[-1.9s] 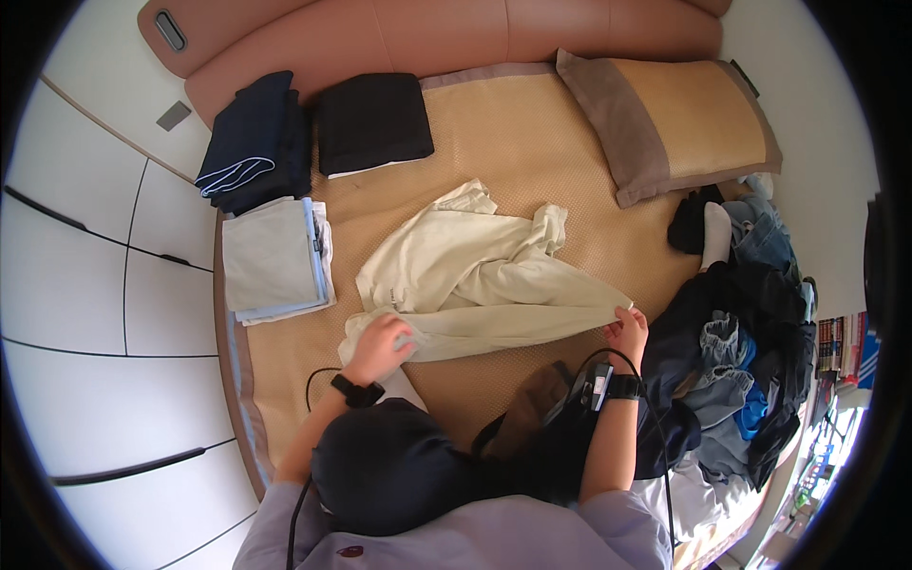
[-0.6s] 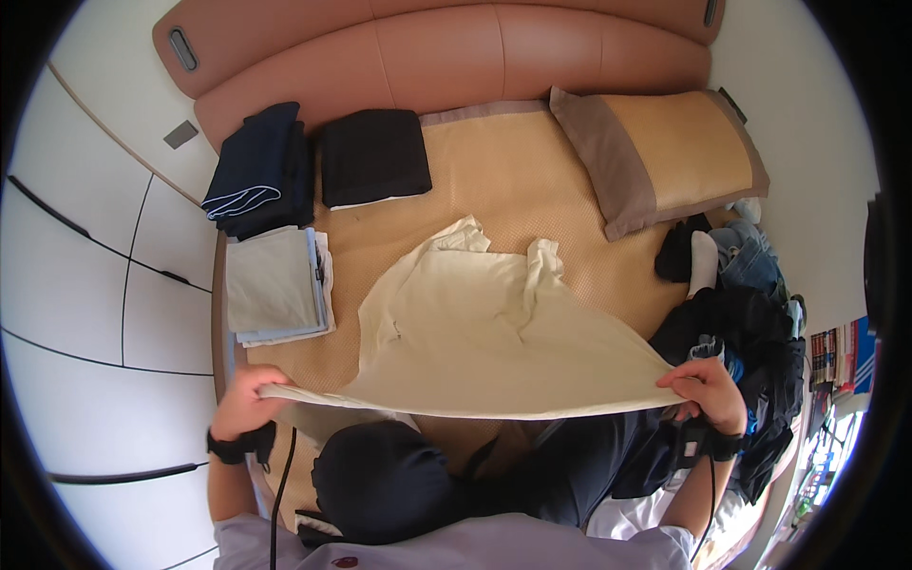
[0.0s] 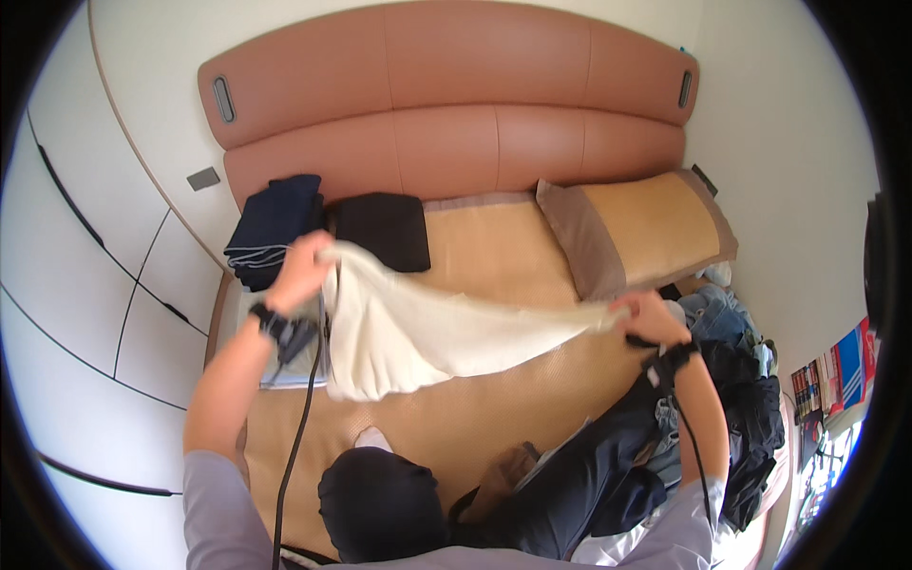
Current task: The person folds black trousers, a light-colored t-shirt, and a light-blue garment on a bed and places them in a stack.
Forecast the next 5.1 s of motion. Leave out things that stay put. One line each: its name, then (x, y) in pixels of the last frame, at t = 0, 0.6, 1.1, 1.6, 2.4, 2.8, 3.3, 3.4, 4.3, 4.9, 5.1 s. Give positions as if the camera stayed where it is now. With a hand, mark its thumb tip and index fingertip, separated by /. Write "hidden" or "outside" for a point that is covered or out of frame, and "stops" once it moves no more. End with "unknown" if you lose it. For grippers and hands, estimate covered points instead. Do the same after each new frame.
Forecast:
cream t-shirt: (420, 335) (482, 131) (459, 327) (455, 348) (456, 349) (454, 339) stops
left hand: (328, 262)/(326, 253) (196, 156)/(199, 129) (362, 428)/(379, 419) (393, 455)/(392, 444) (391, 469)/(380, 461) (366, 430)/(360, 427) (362, 410)/(351, 408) (362, 417)/(354, 414) (373, 381)/(360, 380) (431, 403)/(433, 393) (428, 399)/(425, 394)
right hand: (621, 326)/(616, 310) (679, 197)/(668, 199) (601, 368)/(601, 371) (587, 399)/(587, 399) (595, 408)/(588, 409) (596, 393)/(591, 395) (594, 382)/(593, 385) (594, 386)/(595, 388) (586, 366)/(584, 369) (578, 378)/(581, 376) (581, 373)/(582, 372)

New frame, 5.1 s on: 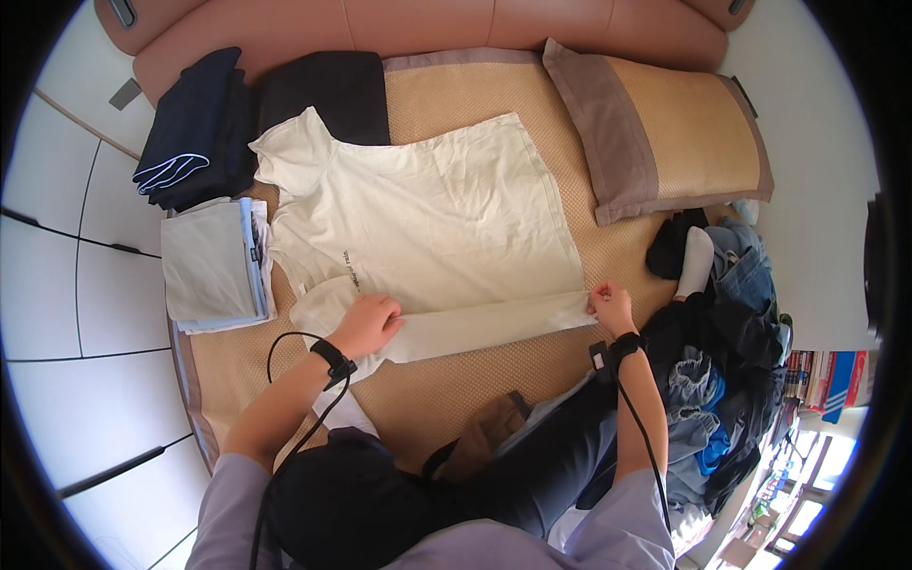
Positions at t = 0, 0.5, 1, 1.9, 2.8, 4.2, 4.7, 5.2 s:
cream t-shirt: (428, 242) (426, 234) (419, 237) (426, 265) (428, 295) (424, 277) (439, 267) (429, 261)
left hand: (398, 326)/(394, 319) (380, 288)/(367, 288) (327, 314)/(306, 307) (319, 373)/(310, 357) (374, 392)/(371, 379) (356, 347)/(349, 336) (357, 236)/(349, 231) (367, 212)/(368, 188)
right hand: (589, 297)/(591, 296) (573, 250)/(576, 249) (598, 281)/(608, 281) (596, 323)/(600, 324) (612, 338)/(616, 330) (594, 290)/(595, 287) (583, 221)/(581, 221) (566, 213)/(577, 194)

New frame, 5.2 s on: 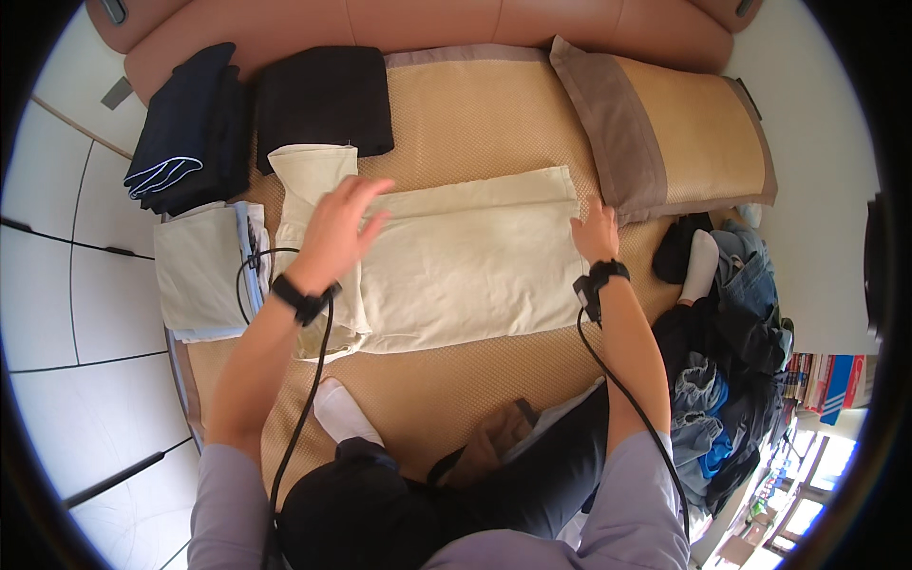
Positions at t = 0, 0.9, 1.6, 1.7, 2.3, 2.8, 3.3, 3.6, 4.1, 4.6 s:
cream t-shirt: (442, 268) (434, 263) (432, 265) (432, 264) (450, 320) (458, 326) stops
right hand: (579, 217)/(591, 197) (591, 299)/(598, 301) (582, 289)/(589, 294) (579, 292)/(586, 296) (597, 340)/(610, 340) (614, 286)/(615, 281) (599, 273)/(603, 263) (604, 273)/(610, 267) (596, 242)/(602, 242) (591, 234)/(597, 234)

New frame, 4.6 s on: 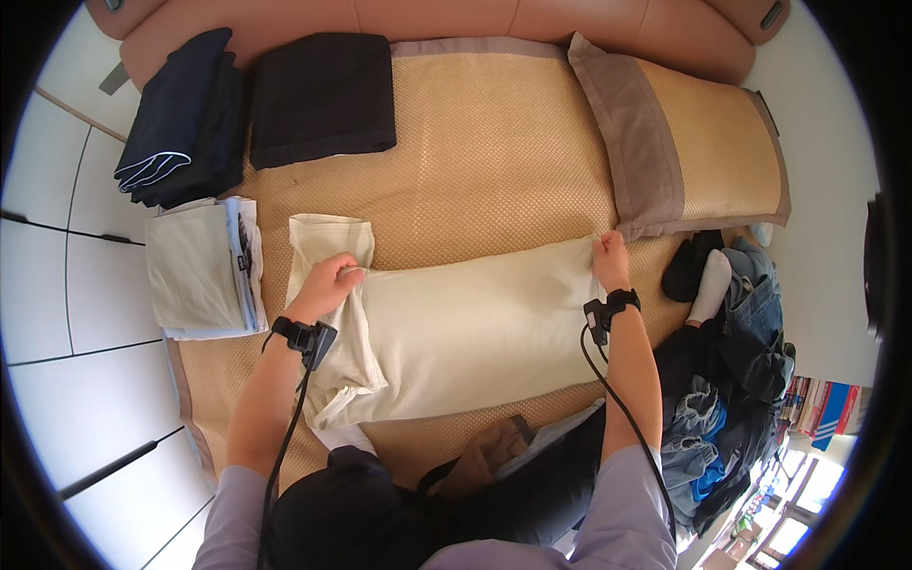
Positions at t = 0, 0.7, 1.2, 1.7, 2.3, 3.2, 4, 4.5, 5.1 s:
cream t-shirt: (449, 335) (440, 328) (440, 328) (440, 328) (430, 324) (441, 322) (439, 321) (441, 322) (448, 321)
left hand: (359, 277)/(351, 277) (356, 285)/(341, 259) (382, 418)/(399, 388) (352, 397)/(330, 360) (335, 342)/(328, 328) (329, 327)/(320, 320) (310, 218)/(302, 214) (365, 241)/(358, 227) (355, 235)/(348, 220)
right hand: (593, 242)/(600, 242) (611, 268)/(630, 252) (525, 353)/(561, 344) (571, 348)/(603, 348) (429, 348)/(438, 317) (411, 328)/(406, 317) (399, 317)/(407, 316) stops

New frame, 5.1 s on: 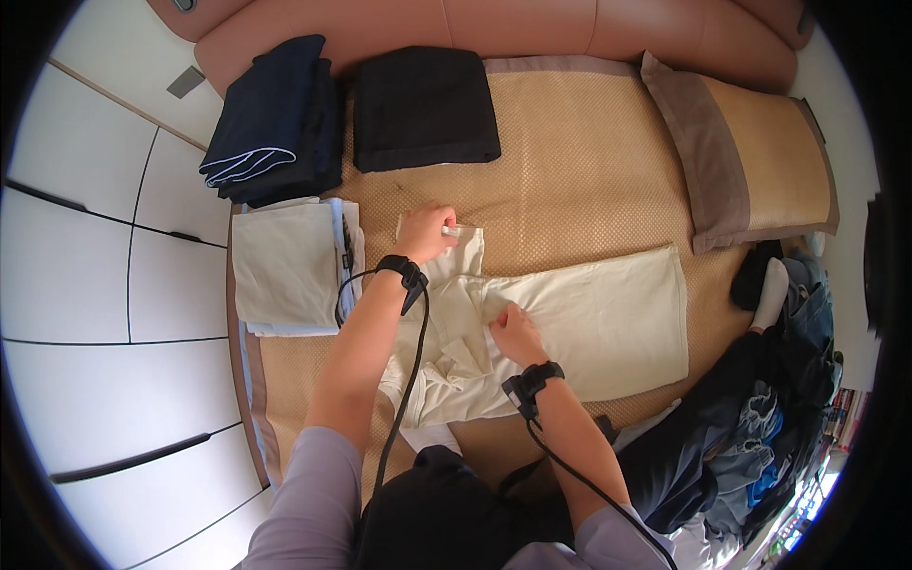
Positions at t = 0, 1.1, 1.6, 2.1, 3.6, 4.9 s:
left hand: (455, 243)/(449, 228) (441, 329)/(429, 313) (445, 384)/(434, 357) (423, 377)/(416, 367) (392, 319)/(377, 313) (390, 253)/(389, 252)
right hand: (494, 324)/(501, 320) (493, 325)/(501, 320) (494, 340)/(500, 332) (468, 342)/(478, 340) (482, 254)/(484, 250) (479, 251)/(487, 257)

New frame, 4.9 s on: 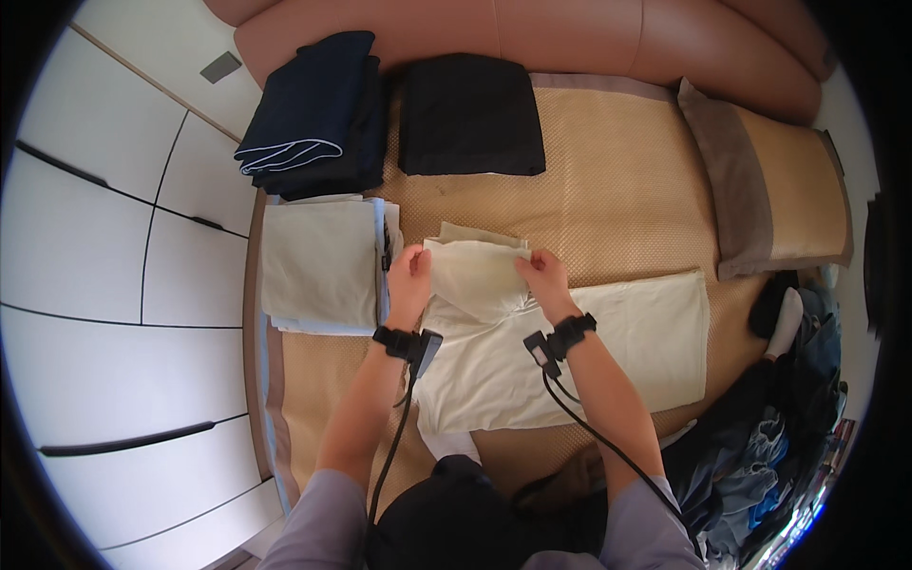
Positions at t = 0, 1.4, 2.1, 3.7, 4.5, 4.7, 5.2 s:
left hand: (429, 256)/(427, 255) (423, 327)/(415, 332) (419, 382)/(407, 379) (421, 369)/(407, 361) (439, 342)/(427, 335) (485, 359)/(480, 330) (428, 350)/(419, 334)
right hand: (517, 261)/(524, 267) (451, 284)/(444, 256) (461, 300)/(449, 272) (482, 263)/(478, 228) (502, 242)/(502, 234) (495, 245)/(493, 235) (542, 378)/(536, 372)

